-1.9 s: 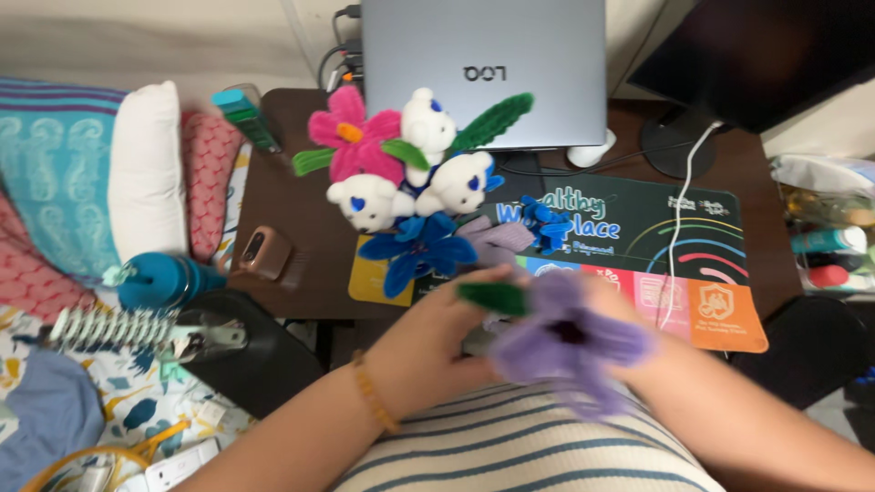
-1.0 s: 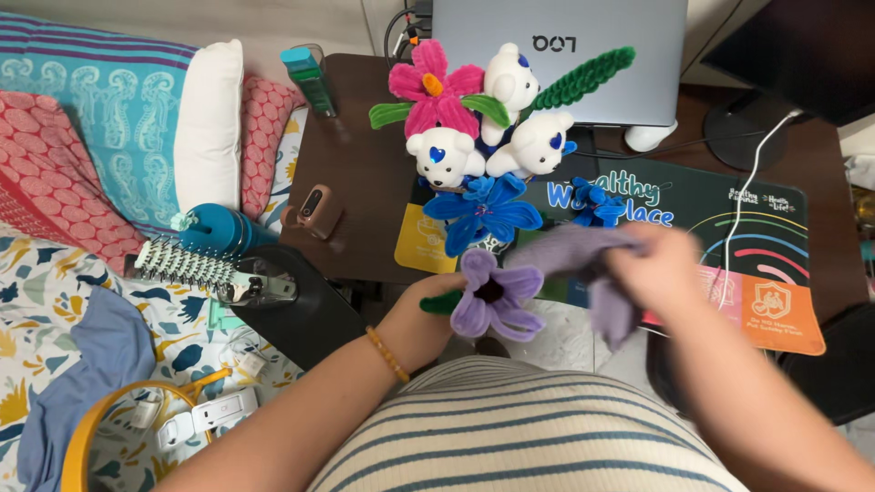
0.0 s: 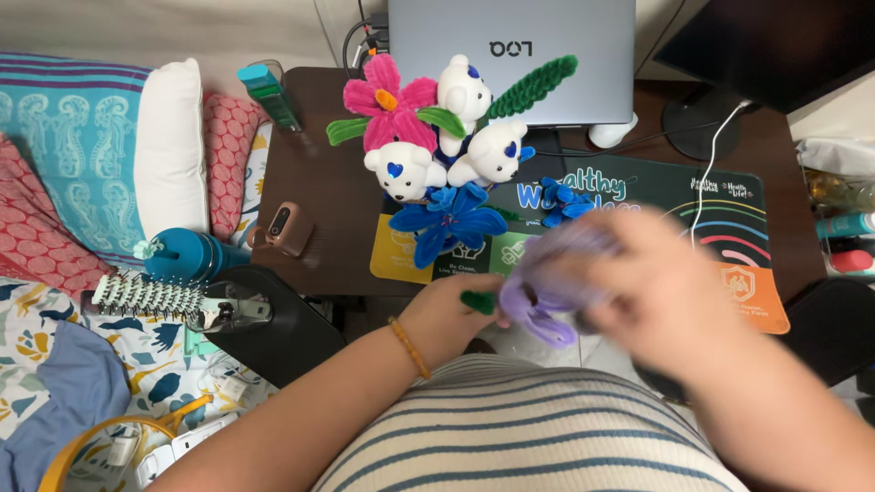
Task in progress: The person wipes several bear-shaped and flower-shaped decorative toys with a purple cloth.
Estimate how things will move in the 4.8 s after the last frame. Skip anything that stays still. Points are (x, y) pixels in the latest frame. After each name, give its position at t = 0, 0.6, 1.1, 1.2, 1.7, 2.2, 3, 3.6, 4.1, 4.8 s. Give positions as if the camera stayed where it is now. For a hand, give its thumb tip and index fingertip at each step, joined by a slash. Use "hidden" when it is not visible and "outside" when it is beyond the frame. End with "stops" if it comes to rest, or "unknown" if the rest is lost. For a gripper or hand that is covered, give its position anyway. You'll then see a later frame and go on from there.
purple pipe-cleaner flower: (533, 303) (435, 211) (265, 186) (256, 205) (318, 274) (225, 139) (254, 76) (423, 137) (415, 137) (399, 144)
purple cloth: (567, 262) (550, 262) (539, 289) (538, 253) (479, 264) (511, 266) stops
vase with bouquet of toy bears and flowers: (442, 154) (442, 154) (442, 154) (442, 154) (442, 154) (457, 147) (456, 144) (465, 161) (476, 159) (466, 159)
left hand: (498, 315)/(514, 296) (480, 237)/(504, 253) (350, 215)/(383, 225) (329, 231)/(359, 241) (311, 250)/(311, 232) (302, 142)/(303, 129) (314, 103)/(319, 85) (421, 163)/(417, 151) (365, 173)/(370, 145) (402, 148)/(388, 132)
right hand: (595, 289)/(562, 264) (567, 279)/(559, 225) (532, 302)/(528, 267) (540, 283)/(530, 252) (490, 279)/(484, 243) (520, 218)/(515, 187) (511, 223)/(510, 208) (507, 217)/(498, 195) (500, 223)/(499, 197) (487, 217)/(486, 200)

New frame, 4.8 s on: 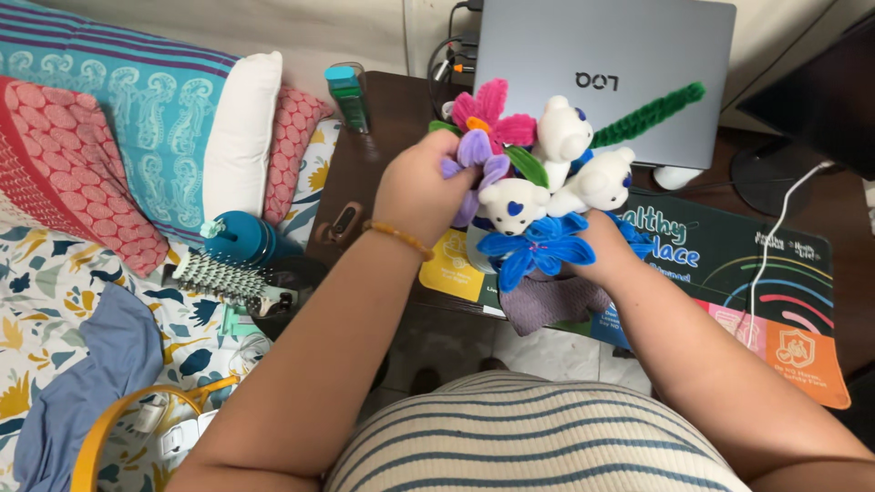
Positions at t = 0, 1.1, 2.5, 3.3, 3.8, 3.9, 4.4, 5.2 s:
purple cloth: (551, 302) (551, 302) (684, 287) (687, 276) (802, 240) (672, 290) (722, 209) (674, 322)
blue pipe-cleaner flower: (633, 241) (666, 229) (633, 323) (668, 363) (657, 305) (670, 342) (678, 327) (688, 283)
left hand: (478, 171)/(466, 153) (588, 335)/(592, 310) (558, 329)/(565, 308) (583, 357)/(586, 339) (573, 314)/(574, 299) (585, 322)/(591, 302) (585, 332)/(599, 315) (580, 294)/(593, 274)
right hand: (542, 247)/(541, 230) (679, 238)/(679, 227) (729, 279)/(709, 258) (713, 271)/(724, 234) (847, 272)/(824, 226) (768, 339)/(735, 302) (794, 255)/(745, 206) (801, 380)/(717, 329)

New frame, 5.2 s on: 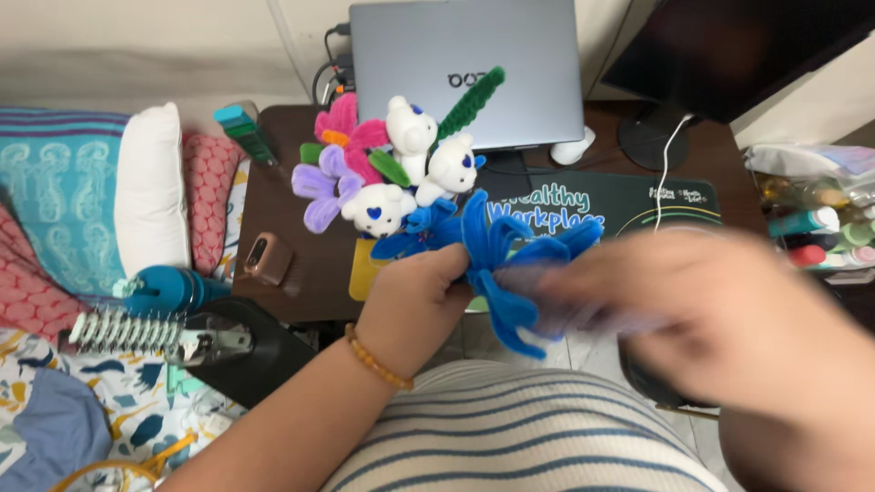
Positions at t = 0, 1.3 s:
purple cloth: (561, 298) (607, 249)
right hand: (650, 332)/(572, 301) (644, 284)/(589, 219)

